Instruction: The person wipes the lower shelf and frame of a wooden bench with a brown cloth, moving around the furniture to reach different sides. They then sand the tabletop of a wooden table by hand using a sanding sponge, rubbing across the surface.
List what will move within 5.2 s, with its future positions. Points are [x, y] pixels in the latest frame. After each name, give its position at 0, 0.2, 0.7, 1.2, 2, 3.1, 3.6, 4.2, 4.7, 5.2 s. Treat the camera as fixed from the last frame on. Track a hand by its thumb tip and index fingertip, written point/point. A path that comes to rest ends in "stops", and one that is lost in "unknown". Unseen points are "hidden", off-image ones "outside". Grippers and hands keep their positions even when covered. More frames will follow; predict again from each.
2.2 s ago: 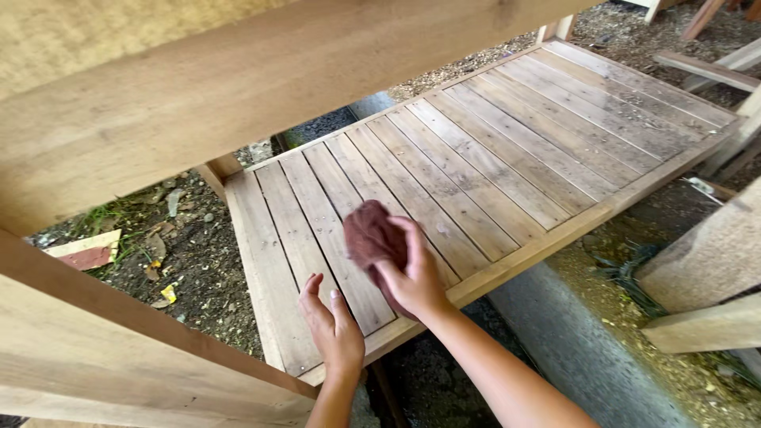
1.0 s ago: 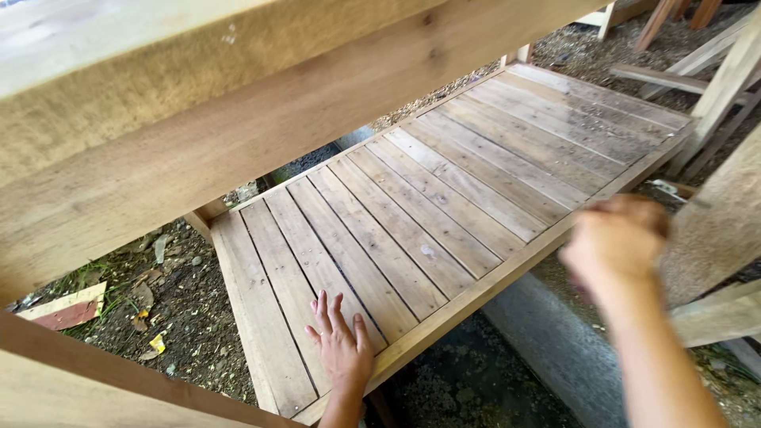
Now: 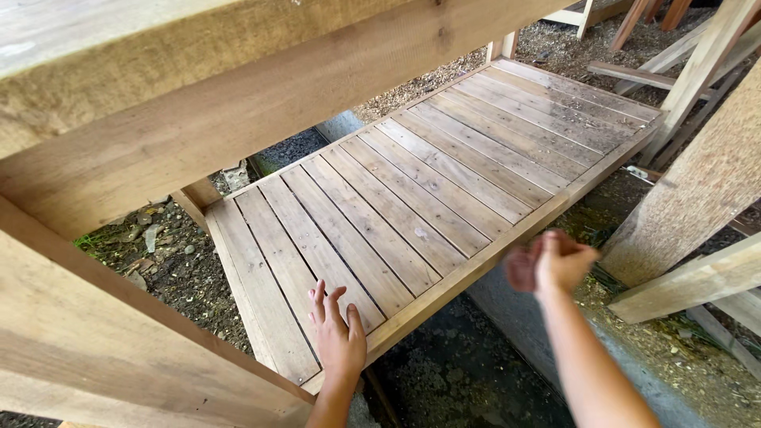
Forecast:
brown cloth: [535, 260] [401, 340] [363, 292] [570, 267] [418, 360] [354, 282] [262, 280] [295, 228] [420, 210] [259, 214]
left hand: [348, 306]/[341, 289] [347, 297]/[342, 280] [339, 295]/[335, 282] [334, 310]/[329, 297] [323, 316]/[321, 298] outside [239, 299]/[241, 246] [273, 226]/[285, 220] [214, 296]/[211, 278] [176, 247]/[176, 236]
right hand: [541, 238]/[564, 244] [391, 329]/[396, 319] [360, 335]/[352, 315] [571, 254]/[597, 239] [435, 354]/[423, 324] [317, 247]/[331, 227] [279, 252]/[290, 245] [281, 247]/[297, 212] [400, 227]/[411, 199] [278, 230]/[267, 202]

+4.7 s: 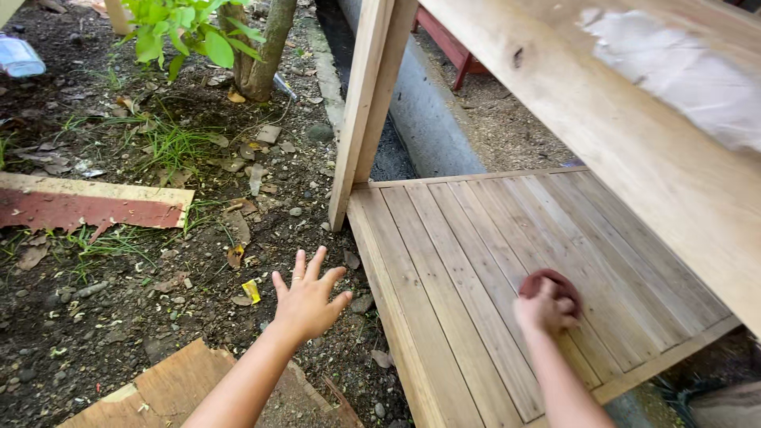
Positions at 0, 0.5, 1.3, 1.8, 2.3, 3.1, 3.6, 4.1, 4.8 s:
brown cloth: [551, 289] [419, 229] [402, 212] [354, 382] outside [539, 390] [274, 317] [384, 224] [376, 157]
left hand: [349, 295]/[340, 269] [344, 232]/[338, 216] [350, 234]/[342, 207] [335, 245]/[329, 220] [316, 268]/[313, 243] [374, 385]/[390, 317] [275, 254]/[262, 226] [304, 250]/[291, 220] [279, 198]/[271, 163]
right hand: [521, 294]/[543, 274] [430, 253]/[437, 223] [418, 237]/[412, 210] [371, 360]/[331, 361] [422, 411]/outside [534, 416]/[505, 390] [295, 350]/[278, 318] [403, 196]/[403, 195] [350, 163]/[377, 154]

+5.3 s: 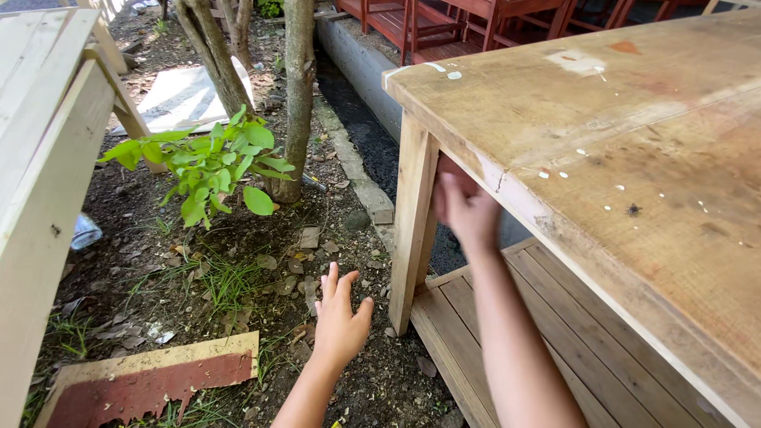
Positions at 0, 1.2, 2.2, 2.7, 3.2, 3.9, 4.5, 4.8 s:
brown cloth: [453, 184] [449, 306] [447, 346] [448, 324] [447, 303] [426, 321] [458, 348] [458, 334]
left hand: [369, 301]/[355, 273] [371, 345]/[358, 320] [395, 370]/[383, 341] [390, 373]/[380, 345] [413, 376]/[402, 347] [391, 375]/[379, 351] [377, 377]/[364, 352] [386, 380]/[374, 355]
right hand: [451, 184]/[457, 178] [471, 308]/[456, 301] [470, 327]/[436, 332] [462, 318]/[432, 321] [438, 321]/[425, 303] [407, 348]/[411, 340] [427, 376]/[431, 371] [462, 327]/[445, 325]

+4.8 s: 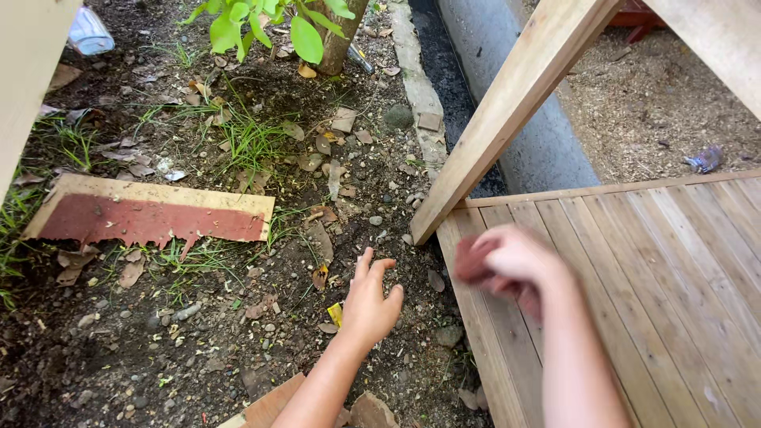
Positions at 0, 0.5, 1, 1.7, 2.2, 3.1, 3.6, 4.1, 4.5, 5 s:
brown cloth: [482, 266] [404, 274] [354, 344] [419, 262] [420, 259] [421, 253] [336, 238] [255, 32] hidden outside
left hand: [397, 288]/[390, 261] [386, 274]/[379, 240] [403, 275]/[396, 242] [402, 280]/[395, 249] [407, 309]/[403, 276] [333, 255]/[322, 231] [255, 211]/[239, 177] [202, 43]/[171, 20] unknown
right hand: [490, 261]/[469, 254] [426, 275]/[408, 264] [382, 316]/[390, 298] [413, 291]/[410, 273] outside [408, 273]/[408, 270] [345, 219]/[351, 211] outside unknown

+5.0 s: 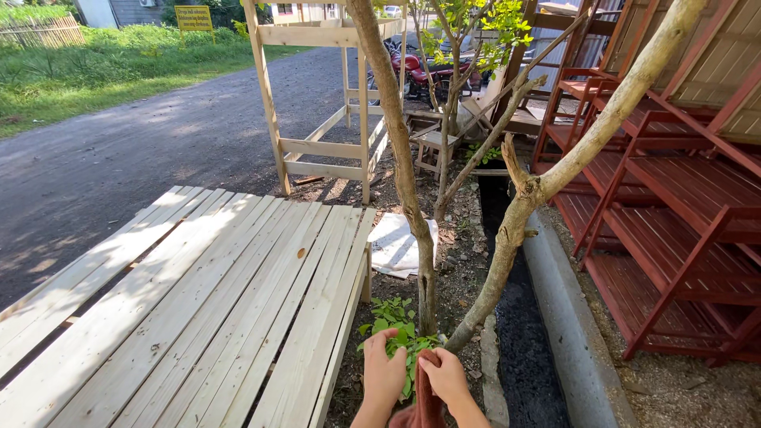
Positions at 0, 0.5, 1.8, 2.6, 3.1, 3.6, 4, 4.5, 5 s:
brown cloth: [424, 392] [447, 345] [430, 279] [460, 320] [470, 317] [536, 353] outside outside outside
left hand: [401, 350]/[394, 333] [416, 331]/[415, 314] [419, 312]/[435, 293] [413, 287]/[423, 281] [459, 304]/[470, 296] [529, 329]/[539, 333] [592, 416]/[609, 417] outside outside
right hand: [422, 362]/[423, 364] [445, 311]/[448, 306] [416, 247]/[424, 221] [524, 322]/[535, 311] [511, 350]/[517, 359] [576, 373]/[558, 343] outside outside outside

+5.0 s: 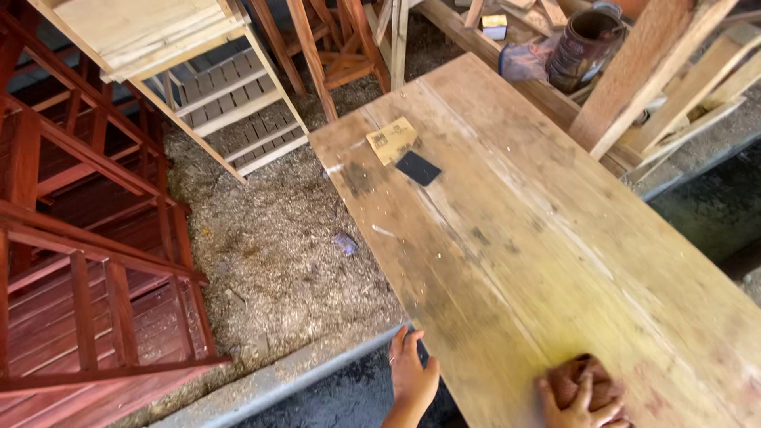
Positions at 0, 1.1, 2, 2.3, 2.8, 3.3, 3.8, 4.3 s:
brown cloth: [585, 386] [393, 225] [396, 236] [391, 237] [383, 233] [341, 244] [418, 284] outside
left hand: [429, 363]/[418, 335] [385, 214]/[386, 202] [384, 214]/[389, 199] [384, 217]/[390, 202] [379, 214]/[389, 199] [332, 225]/[336, 212] [397, 272]/[402, 260] [436, 310]/[454, 300]
right hand: [533, 375]/[584, 363] [380, 213]/[389, 203] [363, 241]/[379, 211] [357, 244]/[378, 212] [360, 229]/[385, 215] [329, 247]/[336, 236] [403, 294]/[408, 284] outside

